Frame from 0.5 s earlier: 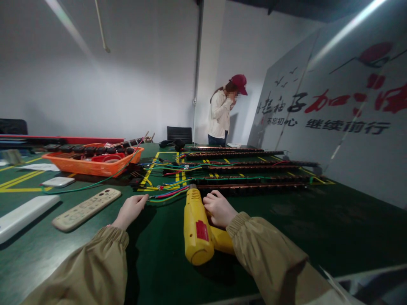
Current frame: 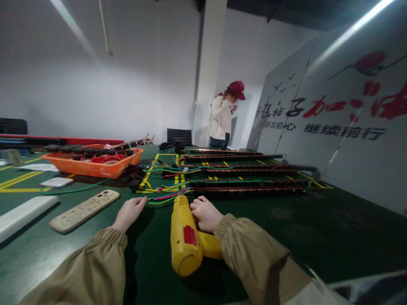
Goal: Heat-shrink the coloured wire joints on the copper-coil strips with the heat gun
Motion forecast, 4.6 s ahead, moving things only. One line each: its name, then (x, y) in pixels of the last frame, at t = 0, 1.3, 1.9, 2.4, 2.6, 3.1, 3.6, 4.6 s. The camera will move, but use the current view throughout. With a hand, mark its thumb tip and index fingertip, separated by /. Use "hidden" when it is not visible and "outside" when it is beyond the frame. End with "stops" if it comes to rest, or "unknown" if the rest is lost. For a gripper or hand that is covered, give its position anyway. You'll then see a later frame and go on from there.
yellow heat gun: (187, 235) (182, 240) (198, 229) (195, 232) (183, 241) (157, 252) (158, 251) (198, 227)
left hand: (148, 197)/(143, 210) (149, 197)/(144, 210) (149, 194)/(146, 205) (149, 193)/(146, 204) (148, 193)/(147, 203) (148, 194)/(147, 203) (148, 195)/(148, 203) (150, 197)/(145, 210)
right hand: (196, 222)/(196, 220) (190, 227)/(192, 223) (206, 216)/(205, 216) (201, 219)/(201, 219) (191, 225)/(191, 223) (168, 235)/(168, 230) (170, 236)/(170, 229) (207, 216)/(206, 216)

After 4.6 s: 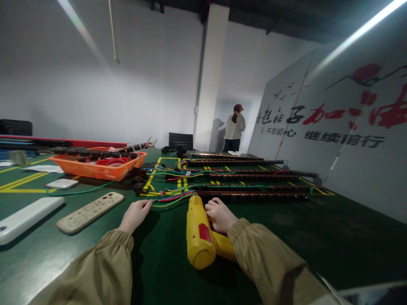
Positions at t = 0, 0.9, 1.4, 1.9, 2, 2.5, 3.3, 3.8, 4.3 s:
yellow heat gun: (201, 231) (183, 243) (159, 252) (173, 250) (180, 247) (199, 229) (192, 241) (164, 251) (163, 251)
right hand: (210, 220)/(209, 220) (192, 230)/(192, 227) (170, 241)/(171, 233) (182, 237)/(183, 231) (188, 235)/(188, 229) (207, 217)/(206, 217) (198, 227)/(198, 226) (173, 239)/(174, 231) (173, 238)/(175, 231)

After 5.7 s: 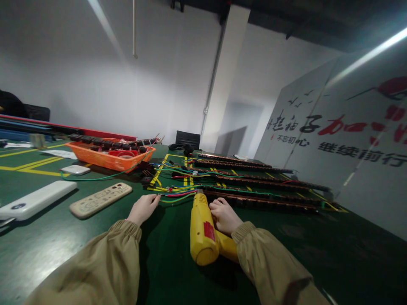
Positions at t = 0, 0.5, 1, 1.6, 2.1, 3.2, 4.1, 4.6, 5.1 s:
yellow heat gun: (205, 229) (194, 238) (168, 247) (168, 247) (183, 242) (203, 233) (164, 247) (188, 241) (204, 230)
right hand: (213, 218)/(212, 221) (200, 226)/(201, 226) (177, 233)/(179, 227) (178, 234)/(181, 228) (190, 231)/(193, 228) (210, 222)/(210, 224) (175, 236)/(177, 228) (195, 229)/(197, 227) (214, 218)/(212, 220)

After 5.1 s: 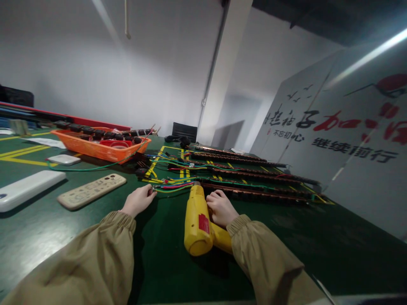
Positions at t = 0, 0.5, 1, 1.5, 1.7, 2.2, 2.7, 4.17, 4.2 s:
yellow heat gun: (200, 221) (199, 225) (177, 237) (166, 238) (167, 238) (168, 238) (187, 231) (179, 237) (177, 237)
right hand: (210, 210)/(208, 211) (206, 214)/(205, 216) (186, 223)/(187, 220) (178, 224)/(180, 219) (178, 224)/(179, 218) (178, 224)/(179, 219) (196, 218)/(195, 218) (187, 223)/(187, 219) (185, 224)/(186, 219)

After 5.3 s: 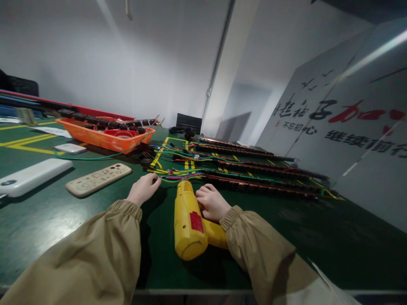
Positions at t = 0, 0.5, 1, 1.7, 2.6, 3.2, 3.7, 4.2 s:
yellow heat gun: (191, 220) (206, 212) (209, 224) (211, 230) (168, 224) (175, 226) (209, 217) (200, 223)
right hand: (201, 207)/(200, 207) (214, 202)/(212, 202) (216, 211)/(211, 209) (214, 214)/(213, 215) (181, 213)/(181, 208) (187, 214)/(188, 210) (215, 205)/(214, 206) (208, 211)/(208, 210)

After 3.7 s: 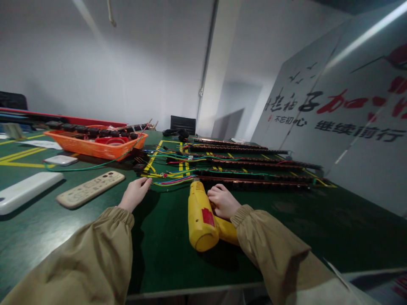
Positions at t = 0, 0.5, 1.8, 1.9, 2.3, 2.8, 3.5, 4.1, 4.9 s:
yellow heat gun: (204, 216) (195, 223) (198, 216) (203, 215) (202, 218) (167, 235) (166, 233) (200, 216) (197, 221)
right hand: (209, 204)/(208, 204) (203, 210)/(202, 209) (207, 205)/(206, 207) (210, 204)/(209, 205) (209, 206)/(207, 207) (177, 220)/(176, 215) (177, 220)/(177, 213) (209, 204)/(206, 204) (203, 208)/(201, 206)

